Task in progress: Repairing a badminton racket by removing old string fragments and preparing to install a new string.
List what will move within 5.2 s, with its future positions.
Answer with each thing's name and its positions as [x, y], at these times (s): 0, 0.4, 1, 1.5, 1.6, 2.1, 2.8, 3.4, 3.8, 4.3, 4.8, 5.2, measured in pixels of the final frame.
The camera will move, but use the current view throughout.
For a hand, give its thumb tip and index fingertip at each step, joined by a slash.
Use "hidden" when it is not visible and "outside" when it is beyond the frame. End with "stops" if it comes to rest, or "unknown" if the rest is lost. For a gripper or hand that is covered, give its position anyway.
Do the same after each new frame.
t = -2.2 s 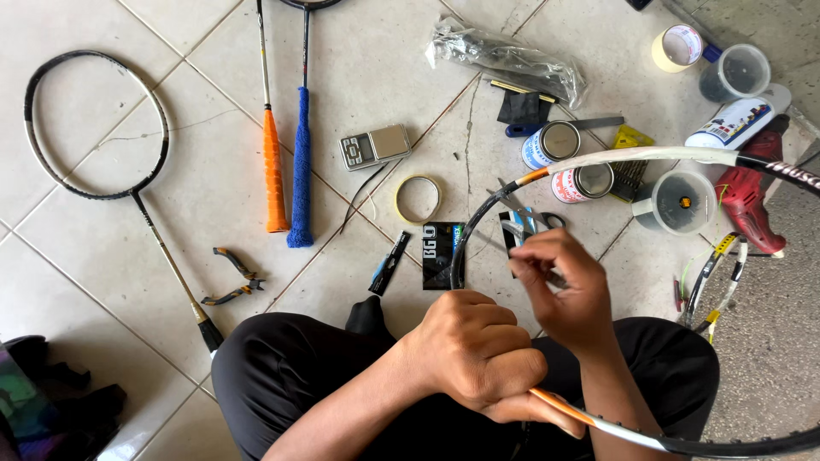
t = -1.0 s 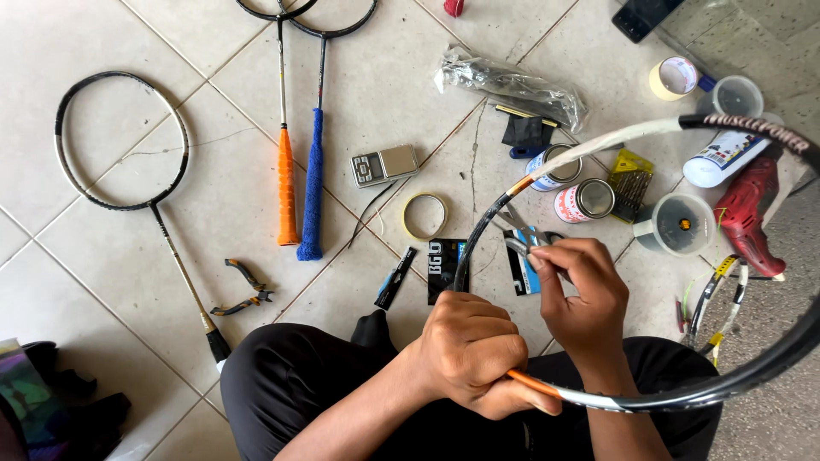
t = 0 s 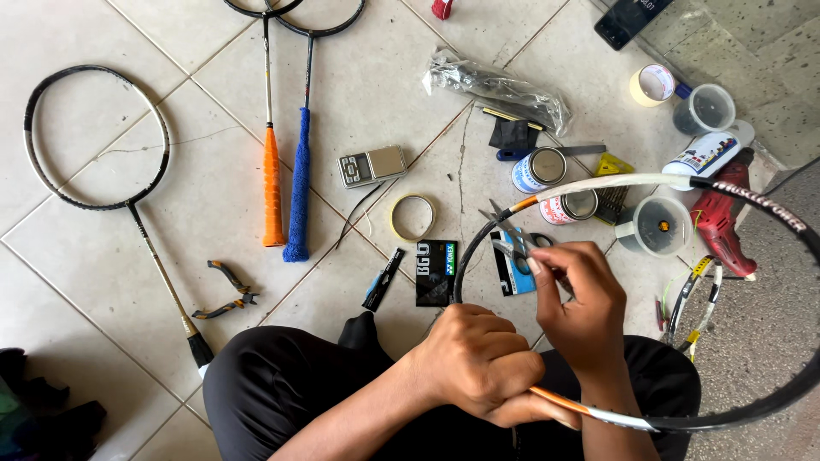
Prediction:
black, white and orange unstrung badminton racket: [805, 233] [810, 218] [798, 195] [791, 192] [793, 195] [741, 140] [545, 15] [496, 17] outside [320, 43] [339, 50] [346, 25]
thin metal file tool with clear handle: [527, 256] [516, 255] [515, 253] [518, 252] [521, 252] [516, 253] [507, 264] [503, 276] [499, 289] [507, 274] [511, 280] [526, 276]
left hand: [577, 422]/[506, 378] [556, 402]/[489, 365] [540, 385]/[482, 358] [540, 384]/[485, 358] [539, 386]/[484, 360] [509, 357]/[468, 349] [403, 279]/[415, 315] [378, 269]/[402, 308] [323, 225]/[362, 276] [284, 200]/[327, 245] [280, 193]/[317, 239] [287, 197]/[329, 250]
right hand: [540, 258]/[534, 254] [529, 265]/[524, 260] [527, 261]/[522, 259] [531, 257]/[523, 250] [533, 254]/[529, 250] [526, 263]/[520, 259] [509, 270]/[505, 264] [501, 279]/[499, 275] [492, 291]/[491, 287] [505, 278]/[504, 274] [518, 287]/[512, 284] [535, 281]/[529, 277]

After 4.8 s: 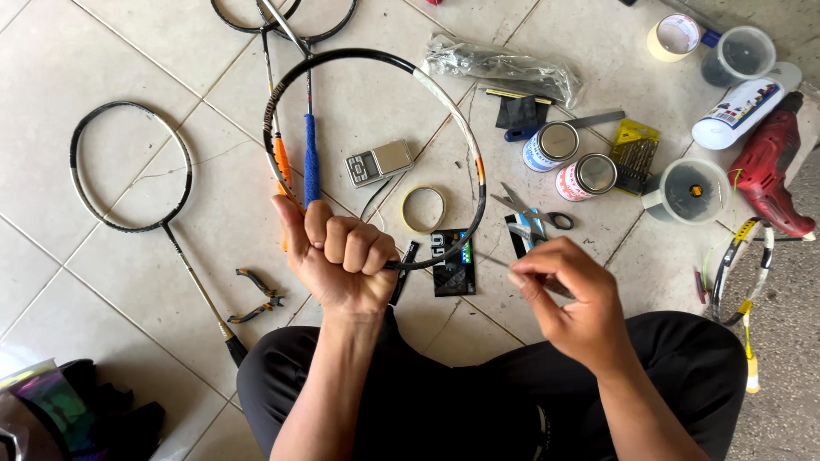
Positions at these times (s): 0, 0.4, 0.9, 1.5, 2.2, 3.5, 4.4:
black, white and orange unstrung badminton racket: [311, 60] [311, 36] [323, 29] [344, 29] [384, 31] [321, 85] [359, 72]
thin metal file tool with clear handle: [511, 268] [524, 263] [535, 250] [532, 261] [533, 250] [501, 272] [494, 268]
left hand: [275, 205]/[314, 246] [279, 209]/[325, 255] [313, 216]/[359, 265] [330, 222]/[371, 270] [356, 231]/[389, 276] [283, 204]/[323, 250] [285, 193]/[298, 248]
right hand: [519, 274]/[512, 272] [535, 267]/[527, 264] [546, 259]/[539, 250] [543, 272]/[534, 265] [555, 255]/[538, 250] [500, 282]/[505, 278] [489, 273]/[499, 274]

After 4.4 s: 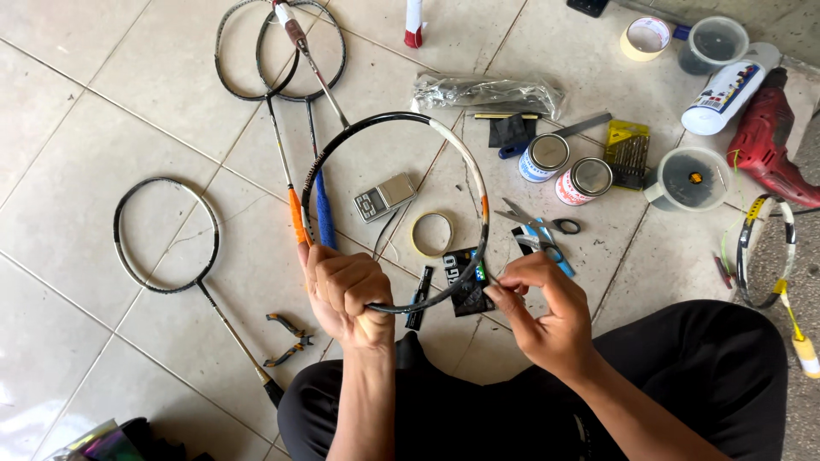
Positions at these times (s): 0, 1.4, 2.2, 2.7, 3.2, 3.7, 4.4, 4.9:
black, white and orange unstrung badminton racket: [350, 129] [344, 108] [422, 135] [406, 132] [391, 142] [369, 155] [383, 148] [393, 148]
thin metal file tool with clear handle: [495, 282] [542, 272] [578, 166] [617, 176] [582, 264] [542, 300] [551, 308] [591, 279]
left hand: [299, 241]/[316, 288] [303, 240]/[339, 292] [360, 226]/[346, 221] [462, 308]/[472, 312] [441, 322]/[461, 323] [432, 325]/[454, 323] [439, 326]/[460, 328] [447, 327]/[465, 328]
right hand: [491, 287]/[499, 287] [561, 279]/[554, 275] [548, 179]/[532, 181] [653, 195]/[615, 165] [601, 286]/[589, 266] [563, 310]/[554, 303] [574, 318]/[562, 308] [635, 291]/[613, 282]

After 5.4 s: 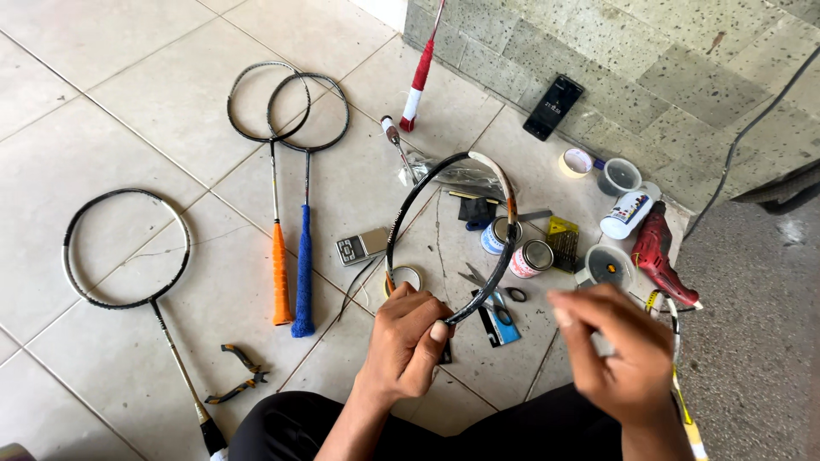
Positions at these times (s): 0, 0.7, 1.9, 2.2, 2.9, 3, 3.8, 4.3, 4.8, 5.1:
black, white and orange unstrung badminton racket: [419, 187] [402, 184] [420, 209] [409, 202] [421, 184] [422, 183] [440, 189] [448, 200] [456, 208] [458, 209]
thin metal file tool with clear handle: [548, 295] [564, 303] [441, 262] [393, 255] [376, 234] [379, 234] [455, 238] [476, 257] [500, 265] [499, 269]
left hand: [438, 324]/[444, 337] [290, 334]/[311, 343] [358, 300]/[385, 323] [334, 293]/[366, 317] [320, 290]/[349, 308] [320, 290]/[349, 310] [341, 300]/[370, 322] [357, 309]/[381, 329] [363, 314]/[389, 334] [366, 315]/[389, 335]
right hand: [564, 312]/[553, 300] [575, 315]/[569, 302] [456, 272]/[447, 263] [412, 256]/[400, 253] [386, 239]/[381, 235] [391, 236]/[386, 231] [479, 247]/[468, 240] [507, 263]/[491, 259] [538, 271]/[516, 272] [527, 279]/[513, 275]

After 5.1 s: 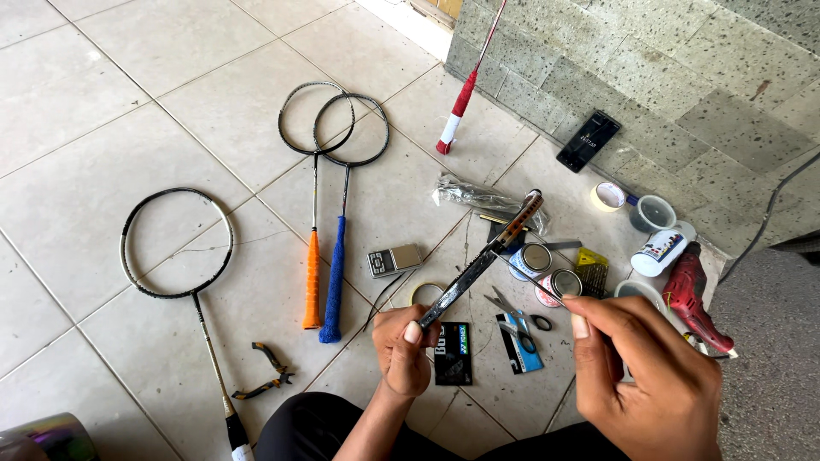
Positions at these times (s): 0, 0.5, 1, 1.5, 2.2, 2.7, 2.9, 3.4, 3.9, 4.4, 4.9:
black, white and orange unstrung badminton racket: [509, 234] [505, 231] [490, 235] [476, 229] [480, 233] [480, 235] [477, 237] [527, 230] [611, 432] [598, 425] [601, 422]
thin metal file tool with clear handle: [553, 295] [539, 309] [481, 326] [489, 286] [520, 277] [495, 333] [529, 308] [493, 354] [544, 326] [530, 320] [513, 338]
left hand: [415, 327]/[431, 349] [414, 325]/[432, 349] [409, 321]/[430, 346] [404, 316]/[425, 343] [402, 317]/[424, 345] [406, 323]/[433, 346] [408, 321]/[434, 344] [336, 321]/[357, 346] [458, 307]/[455, 339] [459, 305]/[457, 331] [460, 300]/[458, 333]
right hand: [581, 307]/[567, 301] [562, 320]/[549, 310] [512, 339]/[494, 326] [504, 291]/[498, 287] [540, 289]/[535, 283] [520, 340]/[502, 334] [548, 315]/[541, 309] [518, 364]/[504, 354] [551, 347]/[551, 337] [537, 339]/[535, 329] [515, 358]/[513, 343]

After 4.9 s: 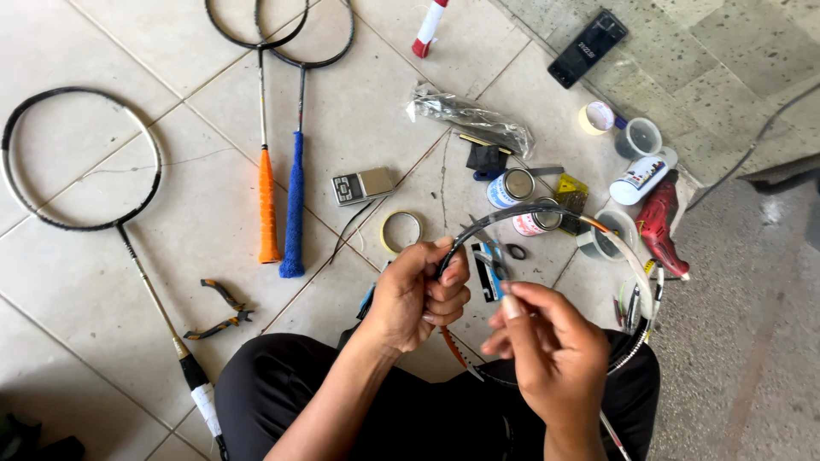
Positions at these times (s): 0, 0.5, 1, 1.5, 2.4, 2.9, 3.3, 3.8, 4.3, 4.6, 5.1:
thin metal file tool with clear handle: [505, 284] [525, 272] [525, 252] [517, 243] [532, 277] [503, 277] [506, 250] [529, 222] [541, 256] [534, 276] [524, 285]
right hand: [507, 307]/[505, 291] [519, 291]/[514, 278] [520, 267]/[514, 259] [512, 250]/[513, 249] [524, 288]/[522, 281] [496, 290]/[493, 280] [509, 264]/[508, 258] [532, 224]/[533, 222] [526, 271]/[524, 265] [529, 290]/[519, 279] [518, 297]/[508, 287]

